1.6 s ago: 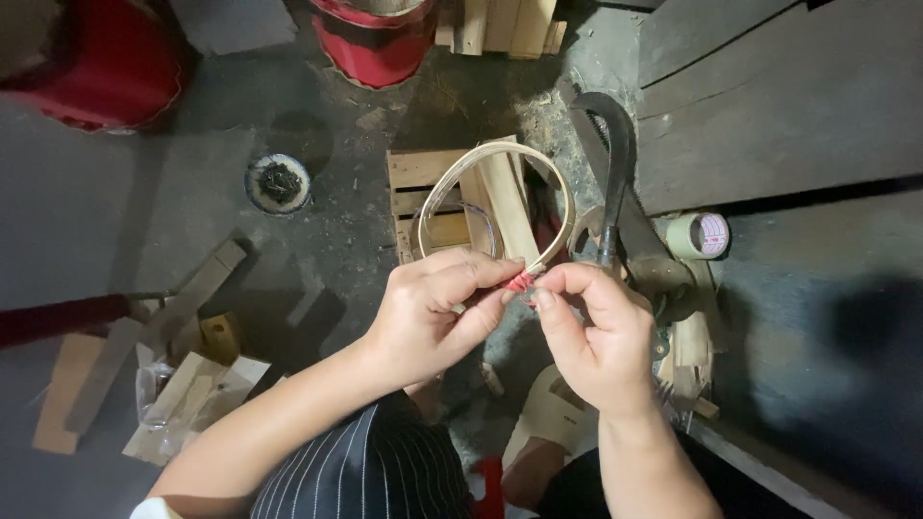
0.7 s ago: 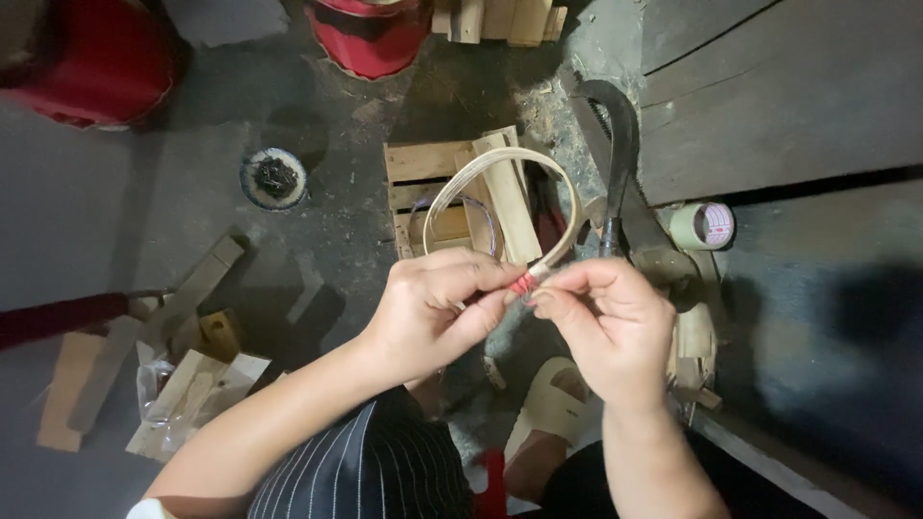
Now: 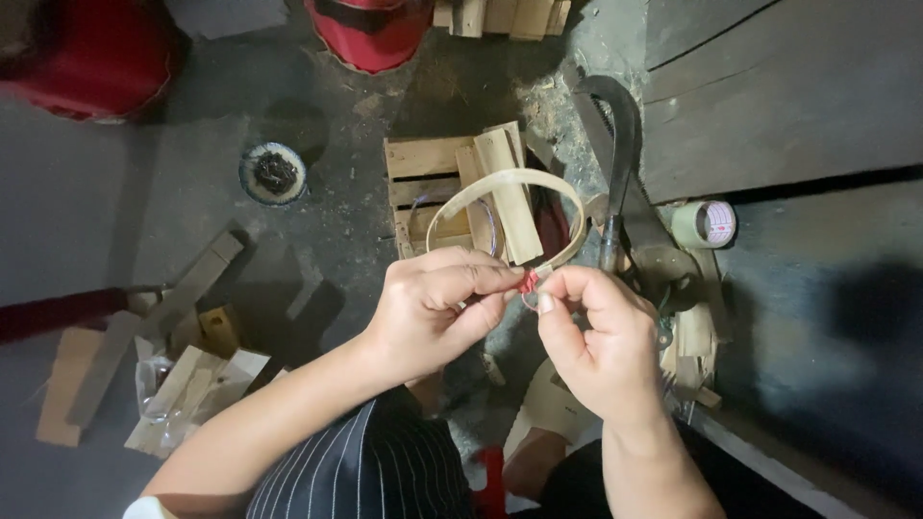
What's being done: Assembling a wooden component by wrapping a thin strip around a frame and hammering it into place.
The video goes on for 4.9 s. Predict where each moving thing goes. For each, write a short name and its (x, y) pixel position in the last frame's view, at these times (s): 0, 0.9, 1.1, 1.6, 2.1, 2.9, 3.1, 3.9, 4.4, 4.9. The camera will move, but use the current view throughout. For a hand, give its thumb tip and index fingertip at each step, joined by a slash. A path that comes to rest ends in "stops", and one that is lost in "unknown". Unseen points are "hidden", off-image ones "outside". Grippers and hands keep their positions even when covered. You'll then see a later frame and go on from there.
bamboo hoop with red binding: (506, 231) (504, 245) (502, 236) (497, 226) (492, 231) (508, 298) (508, 302) (503, 309) (495, 303) (491, 270)
left hand: (510, 287)/(521, 281) (509, 301)/(521, 292) (506, 287)/(514, 274) (506, 275)/(511, 271) (499, 280)/(503, 273) (501, 288)/(496, 293) (489, 283)/(487, 292) (495, 280)/(496, 300) (486, 268)/(484, 290) (505, 329)/(495, 310)
right hand: (551, 291)/(543, 295) (538, 300)/(543, 296) (533, 296)/(548, 292) (522, 285)/(541, 272) (518, 275)/(535, 243) (499, 314)/(520, 284) (499, 313)/(513, 284) (488, 315)/(509, 297) (478, 307)/(496, 288) (483, 308)/(496, 299)

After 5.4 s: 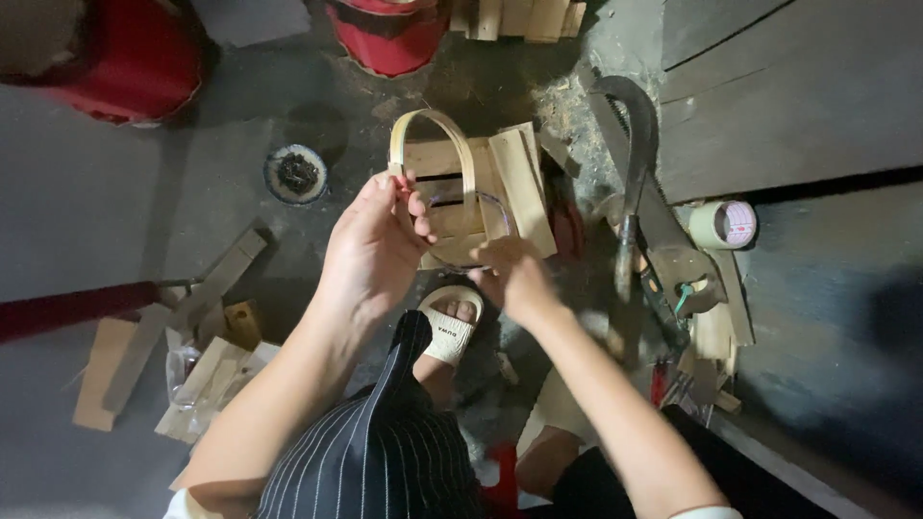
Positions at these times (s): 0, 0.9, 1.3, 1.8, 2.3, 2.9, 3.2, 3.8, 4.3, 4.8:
bamboo hoop with red binding: (434, 176) (487, 235) (509, 252) (523, 254) (523, 266) (464, 199) (494, 223) (507, 233) stops
hoop wrapped in purple string: (470, 231) (546, 190) (574, 176) (580, 177) (575, 180) (668, 199) (526, 247) (510, 239) stops
left hand: (388, 179)/(407, 177) (402, 193)/(438, 226) (454, 209)/(450, 269) (460, 224)/(478, 262) (455, 224)/(467, 289) (386, 189)/(407, 180) (422, 204)/(440, 191) (443, 225)/(453, 195) (441, 222)/(458, 198) (442, 220)/(460, 198)
right hand: (472, 268)/(468, 255) (573, 177)/(535, 186) (584, 180)/(590, 213) (567, 171)/(574, 207) (574, 184)/(583, 214) (770, 200)/(738, 179) (598, 204)/(585, 182) (593, 206)/(573, 185) (614, 200)/(567, 195) (611, 203)/(572, 195)

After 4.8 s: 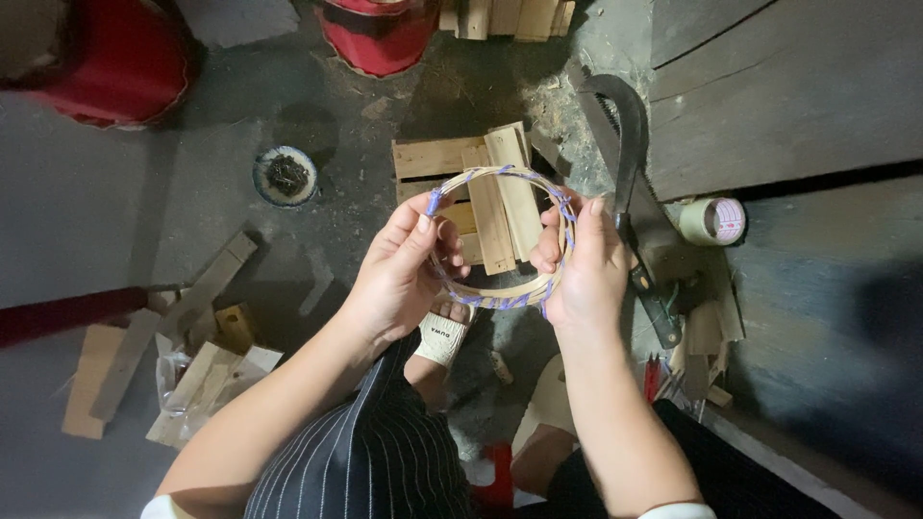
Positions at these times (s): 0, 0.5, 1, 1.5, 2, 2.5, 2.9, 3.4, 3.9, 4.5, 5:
bamboo hoop with red binding: (498, 232) (496, 232) (492, 232) (498, 235) (502, 232) (508, 230) (509, 229) (509, 233) (508, 233) (492, 268) (496, 268)
hoop wrapped in purple string: (500, 236) (497, 238) (495, 238) (501, 241) (506, 238) (510, 235) (512, 235) (509, 238) (509, 236) (494, 275) (497, 273)
left hand: (429, 219)/(448, 197) (426, 218)/(451, 194) (426, 218)/(452, 198) (434, 220)/(457, 200) (431, 221)/(450, 197) (439, 222)/(460, 198) (442, 223)/(463, 200) (443, 228)/(464, 208) (440, 229)/(456, 207) (432, 215)/(461, 225) (432, 224)/(455, 247)
right hand: (599, 200)/(560, 193) (585, 214)/(567, 192) (575, 214)/(563, 192) (576, 216)/(567, 195) (584, 218)/(576, 199) (589, 218)/(584, 197) (587, 218)/(582, 199) (588, 210)/(581, 202) (617, 205)/(569, 195) (558, 217)/(524, 242) (559, 210)/(523, 236)

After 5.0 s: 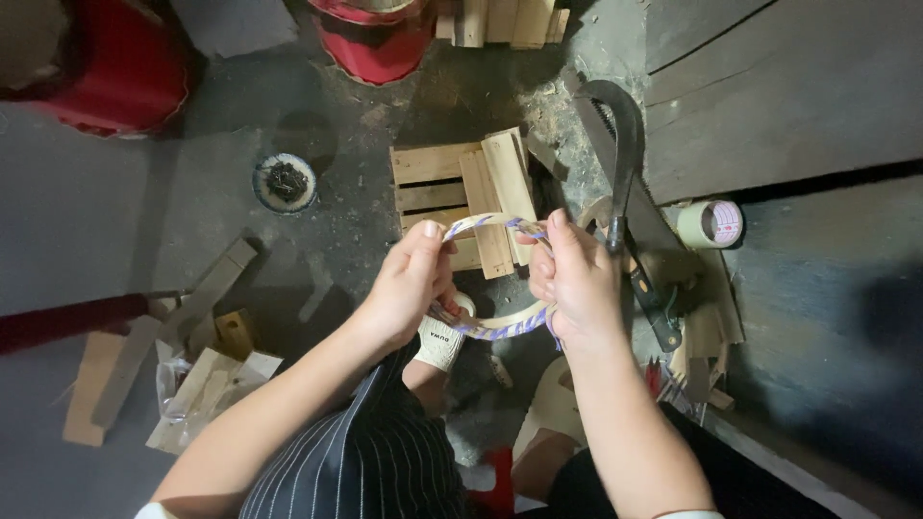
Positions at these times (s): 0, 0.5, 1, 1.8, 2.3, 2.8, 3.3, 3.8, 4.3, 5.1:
bamboo hoop with red binding: (493, 270) (485, 242) (487, 241) (446, 221) (435, 219) (410, 193) (442, 201) (444, 209) (453, 217) (452, 216)
hoop wrapped in purple string: (495, 275) (485, 252) (489, 256) (592, 217) (579, 202) (590, 199) (615, 224) (501, 223) (455, 212) (453, 213)
left hand: (429, 227)/(453, 249) (409, 206)/(430, 232) (419, 209)/(434, 239) (377, 200)/(385, 226) (364, 200)/(368, 232) (348, 170)/(362, 205) (408, 190)/(403, 193) (410, 209)/(400, 202) (414, 210)/(403, 211) (415, 216)/(413, 210)
right hand: (555, 211)/(519, 238) (594, 214)/(528, 199) (536, 230)/(548, 207) (644, 210)/(640, 198) (645, 211)/(623, 195) (657, 215)/(636, 197) (635, 235)/(608, 224) (529, 243)/(530, 233) (485, 227)/(496, 208) (488, 228)/(497, 216)

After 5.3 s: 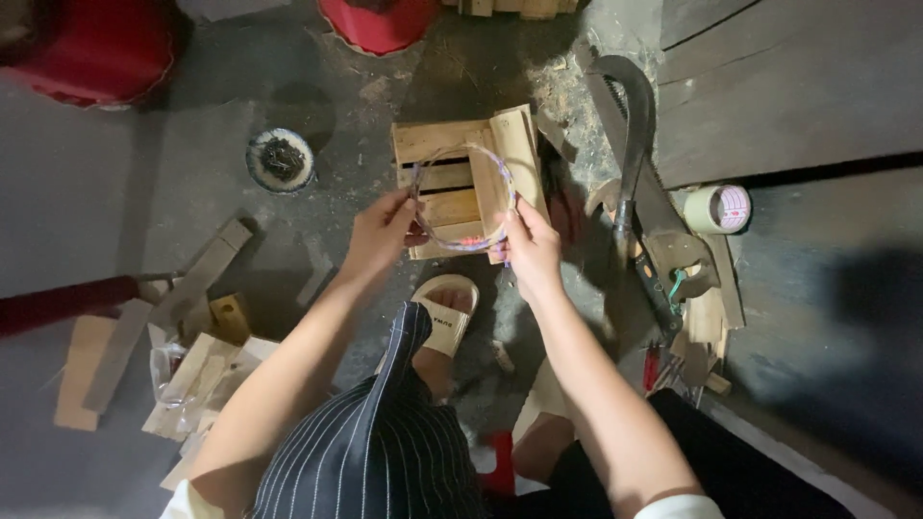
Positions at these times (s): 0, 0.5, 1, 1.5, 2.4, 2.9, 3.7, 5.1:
bamboo hoop with red binding: (461, 198) (489, 209) (492, 208) (499, 213) (499, 217) (495, 220) (490, 226) (474, 226)
hoop wrapped in purple string: (463, 196) (489, 212) (492, 212) (499, 218) (499, 222) (494, 226) (484, 235) (467, 244)
left hand: (408, 202)/(412, 196) (433, 224)/(437, 200) (432, 227)/(434, 206) (442, 237)/(442, 213) (441, 241)/(442, 220) (441, 239)/(446, 217) (441, 239)/(438, 197) (435, 235)/(432, 203)
right hand: (510, 212)/(517, 197) (542, 226)/(548, 204) (553, 231)/(555, 202) (563, 231)/(564, 203) (563, 237)/(568, 203) (554, 248)/(562, 208) (534, 266)/(551, 220) (503, 286)/(527, 230)

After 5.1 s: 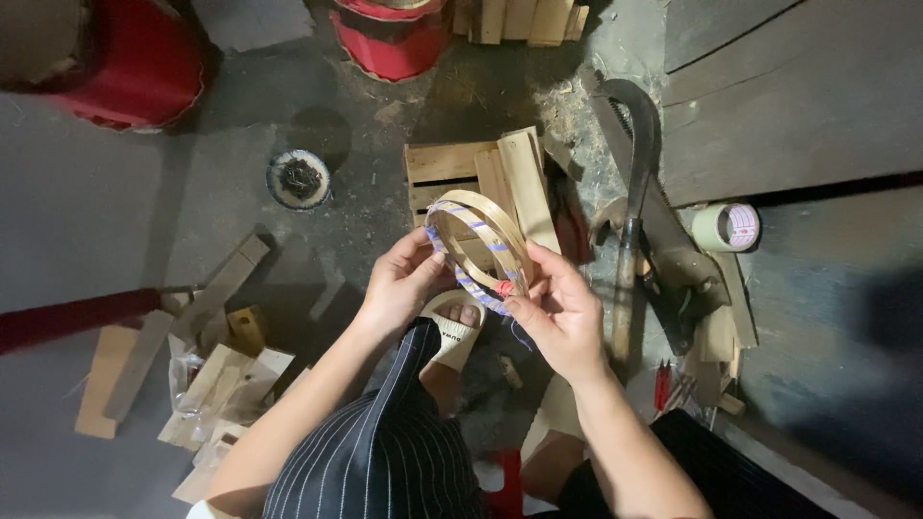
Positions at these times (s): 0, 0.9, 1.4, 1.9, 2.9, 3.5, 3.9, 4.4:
bamboo hoop with red binding: (482, 242) (505, 239) (510, 238) (486, 237) (479, 216) (476, 215) (472, 219) (486, 232)
hoop wrapped in purple string: (475, 259) (503, 248) (510, 244) (482, 241) (481, 214) (522, 211) (487, 221) (491, 235)
left hand: (444, 252)/(442, 221) (456, 259)/(457, 231) (459, 271)/(454, 227) (429, 242)/(440, 222) (441, 224)/(435, 197) (427, 219)/(423, 216) (445, 217)/(434, 193) (454, 240)/(446, 216)
right hand: (510, 301)/(533, 247) (557, 255)/(570, 224) (562, 250)/(571, 222) (519, 263)/(538, 225) (506, 235)/(526, 209) (553, 230)/(558, 217) (519, 236)/(525, 225) (523, 237)/(522, 231)

